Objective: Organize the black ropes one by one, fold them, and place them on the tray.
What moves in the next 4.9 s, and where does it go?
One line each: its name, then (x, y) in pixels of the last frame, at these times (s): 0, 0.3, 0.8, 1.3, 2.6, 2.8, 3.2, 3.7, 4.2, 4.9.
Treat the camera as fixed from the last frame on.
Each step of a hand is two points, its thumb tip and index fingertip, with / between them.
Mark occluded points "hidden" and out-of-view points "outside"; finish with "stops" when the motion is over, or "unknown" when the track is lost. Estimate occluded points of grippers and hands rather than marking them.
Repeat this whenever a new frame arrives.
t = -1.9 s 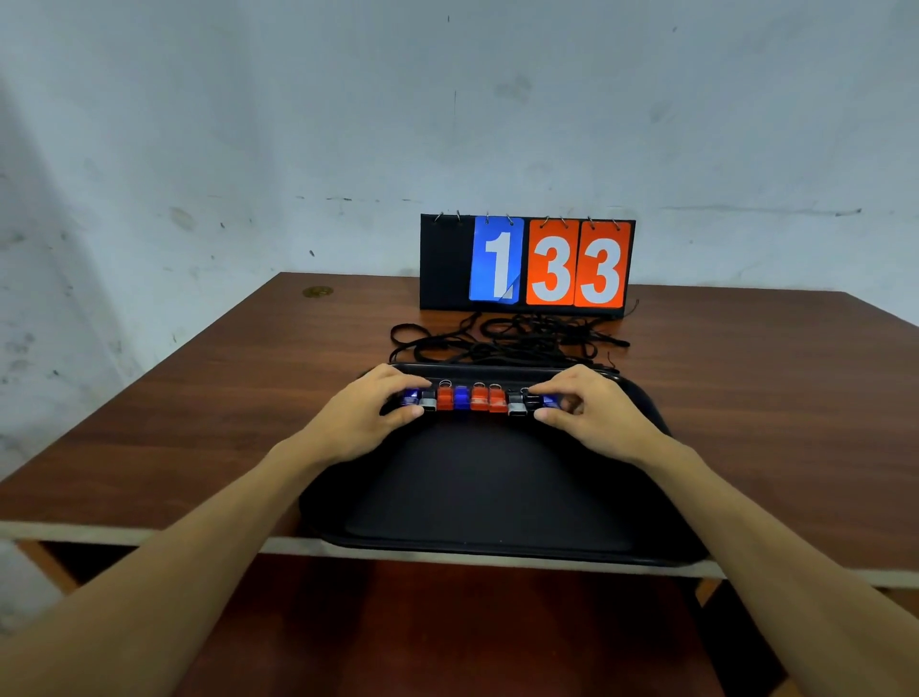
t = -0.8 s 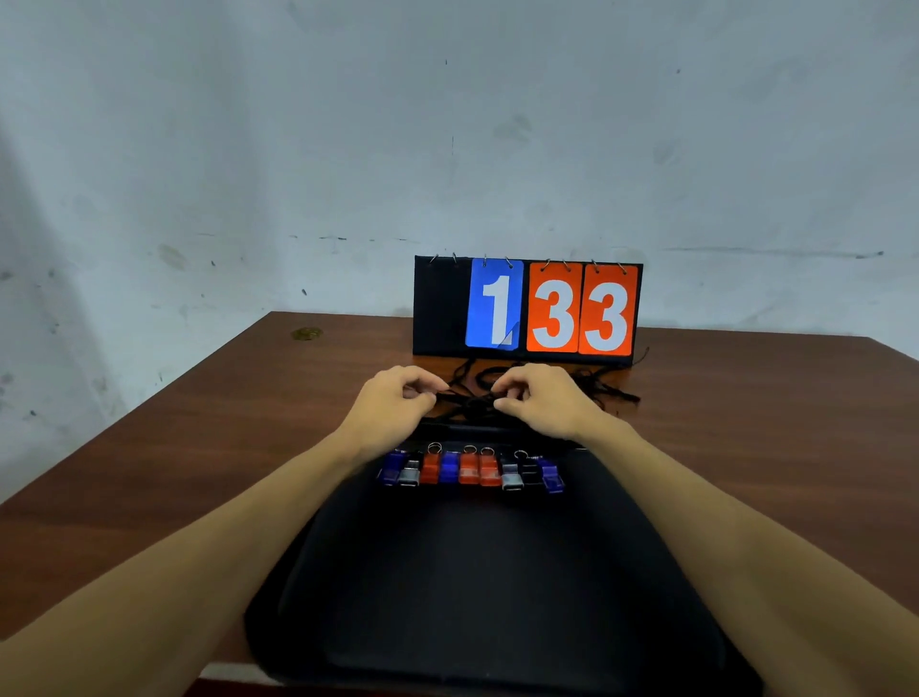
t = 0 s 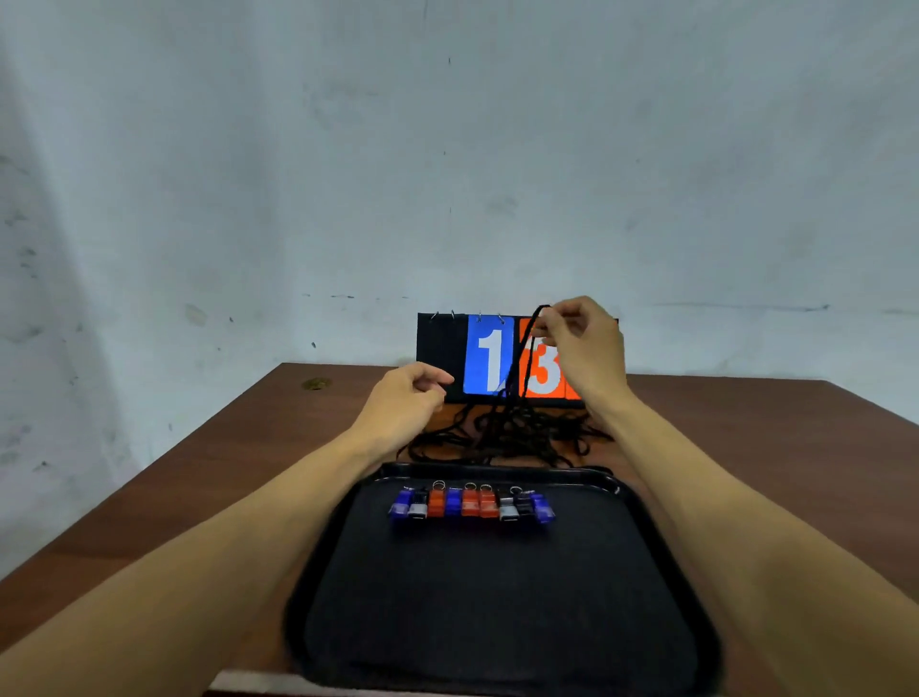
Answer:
black rope: (517, 374) (529, 348) (589, 329) (557, 375) (511, 483) (538, 527) (560, 524) (571, 500) (475, 479) (438, 525)
left hand: (438, 389)/(456, 379) (513, 335)/(499, 305) (597, 319)/(584, 342) (550, 335)/(545, 353) (516, 407)/(477, 392) (542, 446)/(519, 430) (540, 392)/(539, 385) (420, 330)/(447, 340) (334, 375)/(329, 382) (433, 441)/(454, 425)
right hand: (547, 316)/(545, 322) (567, 260)/(565, 267) (642, 234)/(640, 236) (574, 376)/(581, 399) (512, 415)/(516, 426) (517, 410)/(524, 417) (581, 353)/(528, 391) (532, 413)/(519, 446) (525, 461)/(518, 486) (494, 480)/(470, 476)

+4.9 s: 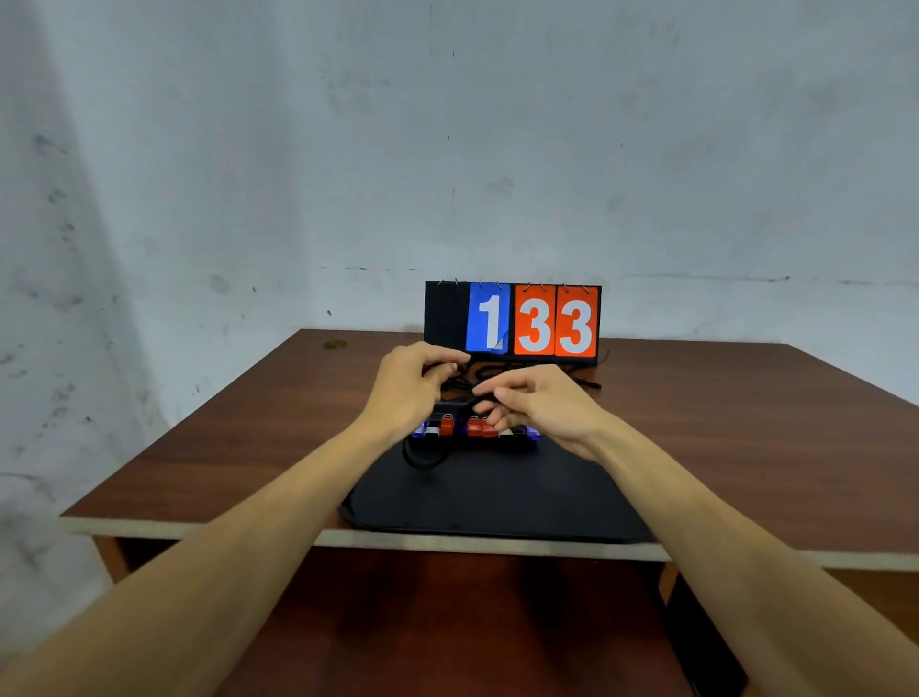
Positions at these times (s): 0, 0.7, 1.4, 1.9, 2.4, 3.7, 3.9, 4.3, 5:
black rope: (452, 424) (447, 427) (479, 388) (478, 399) (462, 424) (468, 449) stops
left hand: (448, 362)/(464, 352) (467, 369)/(449, 332) (423, 406)/(425, 421) (402, 390)/(415, 396) (391, 420)/(394, 418) (402, 440)/(401, 408) (420, 395)/(433, 385) (454, 369)/(470, 370) (465, 357)/(480, 359)
right hand: (495, 391)/(476, 389) (473, 378)/(468, 367) (552, 363)/(536, 350) (553, 402)/(541, 389) (531, 435)/(528, 424) (534, 425)/(534, 428) (537, 391)/(532, 392) (522, 388)/(520, 383) (517, 353)/(514, 355)

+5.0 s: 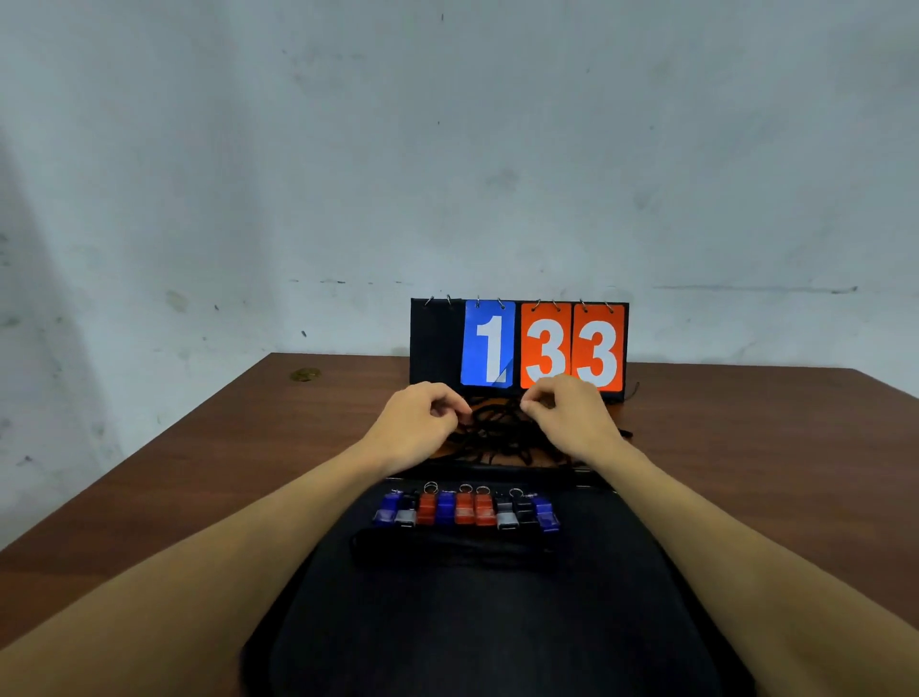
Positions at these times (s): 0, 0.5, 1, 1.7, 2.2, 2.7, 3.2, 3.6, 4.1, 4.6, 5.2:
black rope: (505, 421) (516, 393) (573, 386) (644, 394) (653, 402) (580, 453) (534, 496) (470, 513) (429, 521) (435, 571) (436, 577)
left hand: (453, 410)/(473, 412) (496, 376)/(481, 357) (563, 413)/(560, 410) (685, 429)/(670, 448) (683, 430)/(678, 438) (584, 390)/(573, 428) (449, 347)/(439, 408) (351, 404)/(352, 455) (325, 467)/(362, 470) (324, 487)/(339, 514) (307, 479)/(324, 503)
right hand: (523, 400)/(519, 402) (534, 337)/(527, 340) (585, 311)/(571, 317) (693, 344)/(678, 341) (716, 370)/(698, 363) (645, 348)/(607, 356) (506, 372)/(465, 436) (460, 469)/(464, 533) (477, 548)/(494, 580) (475, 577)/(484, 599) (481, 561)/(507, 579)

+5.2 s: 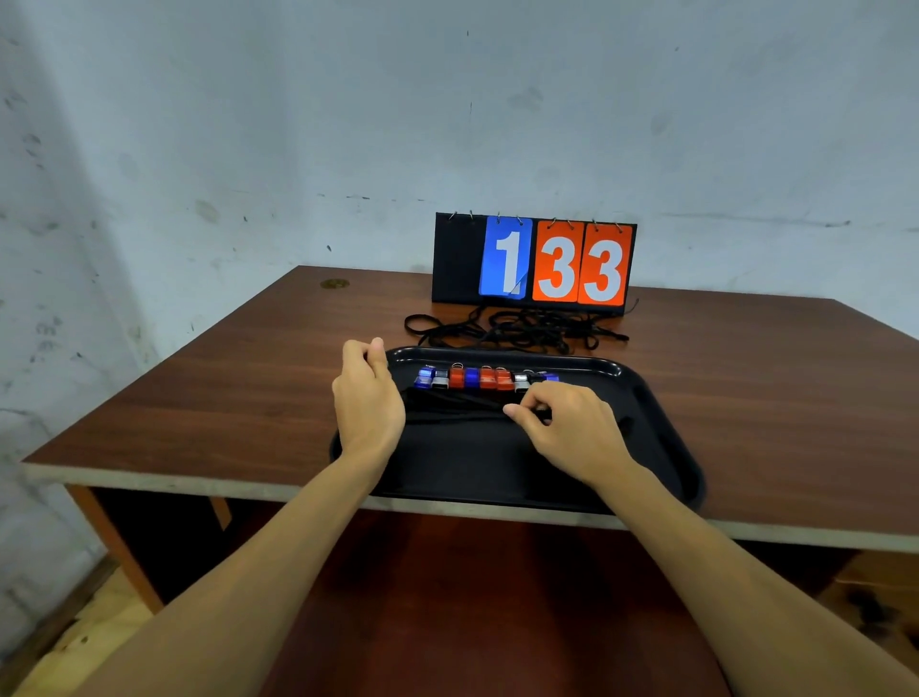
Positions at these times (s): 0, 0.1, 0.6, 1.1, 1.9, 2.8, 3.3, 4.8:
black rope: (471, 414) (471, 411) (499, 424) (505, 437) (480, 430) (474, 423) (504, 436) (468, 414)
left hand: (371, 336)/(382, 359) (375, 333)/(381, 355) (382, 332)/(372, 352) (459, 395)/(436, 389) (410, 390)/(402, 395) (421, 366)/(425, 351) (510, 358)/(494, 280) (394, 395)/(412, 382)
right hand: (506, 404)/(525, 419) (510, 399)/(532, 411) (554, 396)/(572, 401) (562, 417)/(575, 439) (532, 432)/(541, 421) (550, 367)/(550, 396) (571, 341)/(555, 361) (536, 416)/(529, 406)

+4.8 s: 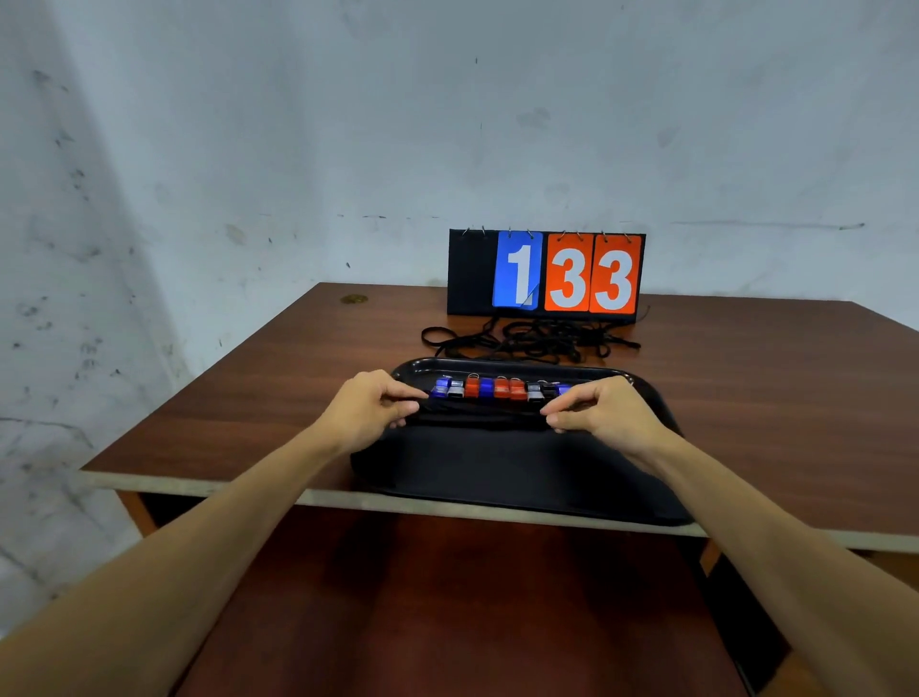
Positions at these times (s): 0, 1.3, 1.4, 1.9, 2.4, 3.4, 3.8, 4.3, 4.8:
black rope: hidden hidden hidden hidden hidden (535, 329) (516, 283) (541, 255) (467, 240)
left hand: (413, 404)/(430, 392) (418, 416)/(421, 405) (417, 415)/(421, 395) (426, 416)/(425, 393) (471, 352)/(484, 344) (506, 308)/(522, 309) (523, 259)/(506, 211) (540, 172)/(538, 188) (387, 126)/(395, 136)
right hand: (549, 422)/(542, 413) (555, 422)/(549, 418) (554, 422)/(548, 417) (553, 417)/(554, 414) (585, 366)/(576, 366) (556, 315)/(559, 319) (539, 212)/(539, 214) (588, 113)/(571, 126) (497, 257)/(472, 315)

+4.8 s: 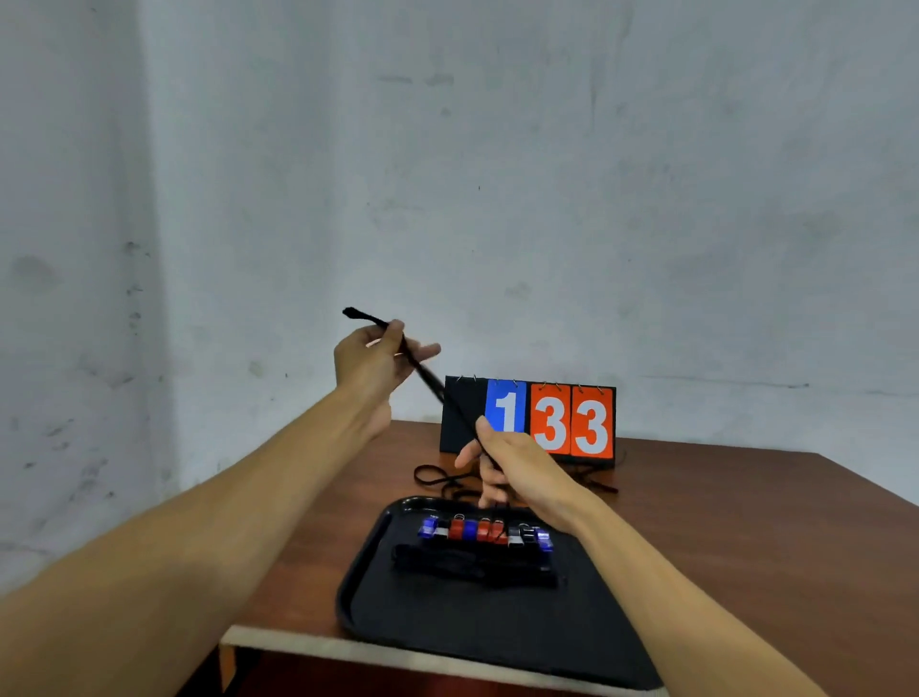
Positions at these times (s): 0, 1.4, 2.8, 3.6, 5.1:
black rope: (452, 405) (486, 497) (466, 577) (468, 572) (459, 607)
left hand: (398, 324)/(403, 329) (475, 519)/(468, 492) (390, 561)/(398, 575) (402, 558)/(408, 558) (539, 492)/(540, 498)
right hand: (475, 420)/(454, 466) (530, 467)/(522, 483) (541, 585)/(532, 575) (540, 576)/(524, 575) (569, 487)/(563, 481)

